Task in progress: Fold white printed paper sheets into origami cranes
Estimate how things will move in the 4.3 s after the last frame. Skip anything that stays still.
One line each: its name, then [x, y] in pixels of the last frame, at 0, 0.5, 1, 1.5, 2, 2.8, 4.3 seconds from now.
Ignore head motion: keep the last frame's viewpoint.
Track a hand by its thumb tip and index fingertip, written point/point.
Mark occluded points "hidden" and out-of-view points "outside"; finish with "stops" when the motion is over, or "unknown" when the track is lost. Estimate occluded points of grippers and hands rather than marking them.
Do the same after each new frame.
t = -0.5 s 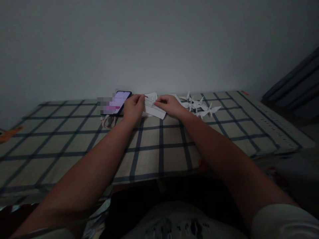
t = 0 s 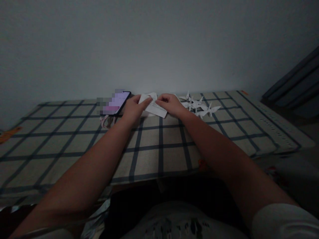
white printed paper sheet: [154, 106] [156, 108] [154, 107] [148, 101] [150, 103] [150, 103] [148, 98]
left hand: [151, 99]/[149, 99] [155, 103]/[152, 104] [152, 101]/[150, 101] [143, 94]/[141, 96] [147, 96]/[143, 101] [137, 89]/[141, 93] [148, 99]/[146, 92]
right hand: [155, 102]/[158, 105] [155, 102]/[155, 103] [156, 100]/[156, 101] [160, 98]/[159, 98] [157, 98]/[160, 103] [157, 99]/[160, 105] [156, 98]/[157, 102]

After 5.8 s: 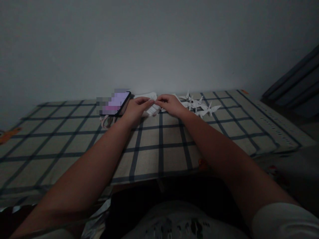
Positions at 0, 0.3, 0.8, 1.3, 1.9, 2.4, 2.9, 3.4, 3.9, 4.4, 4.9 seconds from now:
white printed paper sheet: [152, 108] [152, 108] [152, 108] [154, 104] [156, 104] [155, 107] [153, 108] [154, 110] [148, 103] [154, 105] [156, 104]
left hand: [154, 101]/[153, 102] [154, 101]/[153, 102] [154, 101]/[152, 102] [151, 99]/[148, 100] [151, 100]/[149, 102] [151, 100]/[149, 102] [152, 101]/[151, 101] [153, 102]/[151, 103] [144, 94]/[141, 96] [149, 99]/[148, 100] [150, 99]/[150, 98]
right hand: [154, 102]/[156, 105] [154, 102]/[155, 105] [154, 103]/[155, 105] [156, 97]/[157, 99] [156, 96]/[156, 98] [155, 100]/[154, 102] [155, 103]/[155, 106] [154, 103]/[155, 103] [158, 98]/[159, 98] [156, 100]/[156, 102] [159, 96]/[158, 99]

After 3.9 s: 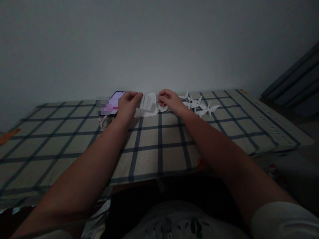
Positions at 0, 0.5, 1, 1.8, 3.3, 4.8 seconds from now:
white printed paper sheet: [147, 103] [153, 105] [156, 104] [147, 104] [153, 99] [155, 103]
left hand: [143, 95]/[140, 96] [148, 99]/[147, 100] [149, 99]/[149, 98] [144, 99]/[144, 99] [151, 104]/[149, 94] [152, 100]/[152, 99]
right hand: [157, 98]/[158, 98] [155, 100]/[156, 102] [158, 96]/[157, 99] [155, 103]/[151, 100] [156, 103]/[153, 92] [155, 98]/[157, 99]

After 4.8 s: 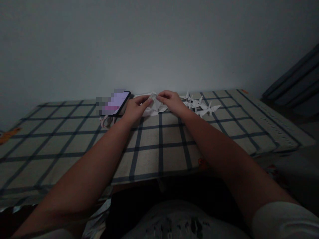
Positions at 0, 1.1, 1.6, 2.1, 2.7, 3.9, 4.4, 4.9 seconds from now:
white printed paper sheet: [156, 103] [156, 103] [156, 104] [155, 105] [154, 106] [155, 101] [155, 103] [149, 96]
left hand: [153, 100]/[153, 98] [151, 98]/[150, 100] [150, 99]/[150, 102] [152, 102]/[151, 104] [151, 101]/[150, 103] [149, 99]/[150, 99] [150, 100]/[149, 100] [145, 96]/[145, 98]

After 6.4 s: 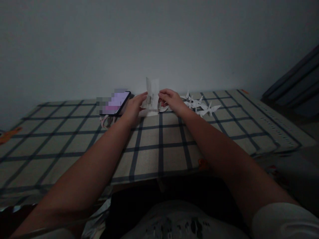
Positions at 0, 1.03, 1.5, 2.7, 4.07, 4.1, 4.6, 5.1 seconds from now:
left hand: [147, 96]/[150, 94] [141, 98]/[138, 86] [143, 103]/[147, 90] [141, 92]/[137, 89] [153, 102]/[151, 102] [153, 102]/[152, 103] [154, 102]/[152, 101] [154, 105]/[153, 106]
right hand: [158, 94]/[158, 95] [165, 92]/[161, 93] [166, 90]/[161, 86] [165, 83]/[163, 88] [157, 99]/[158, 99] [157, 99]/[159, 100] [156, 99]/[158, 103] [156, 103]/[157, 105]

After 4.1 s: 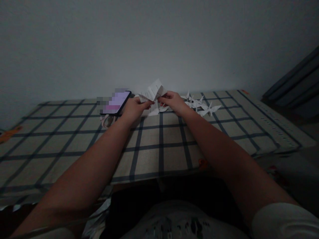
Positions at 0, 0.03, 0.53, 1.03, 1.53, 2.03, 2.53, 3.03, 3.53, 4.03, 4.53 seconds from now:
white printed paper sheet: [153, 96] [153, 96] [153, 97] [152, 97] [151, 98] [155, 101] [153, 101] [153, 100] [151, 102] stops
left hand: [154, 102]/[152, 102] [154, 102]/[152, 103] [154, 102]/[152, 101] [155, 105]/[153, 106] [152, 101]/[151, 101] [151, 100]/[152, 99] [153, 102]/[148, 96] [154, 103]/[150, 99] [156, 103]/[154, 99] [156, 105]/[153, 101] [157, 106]/[154, 104]

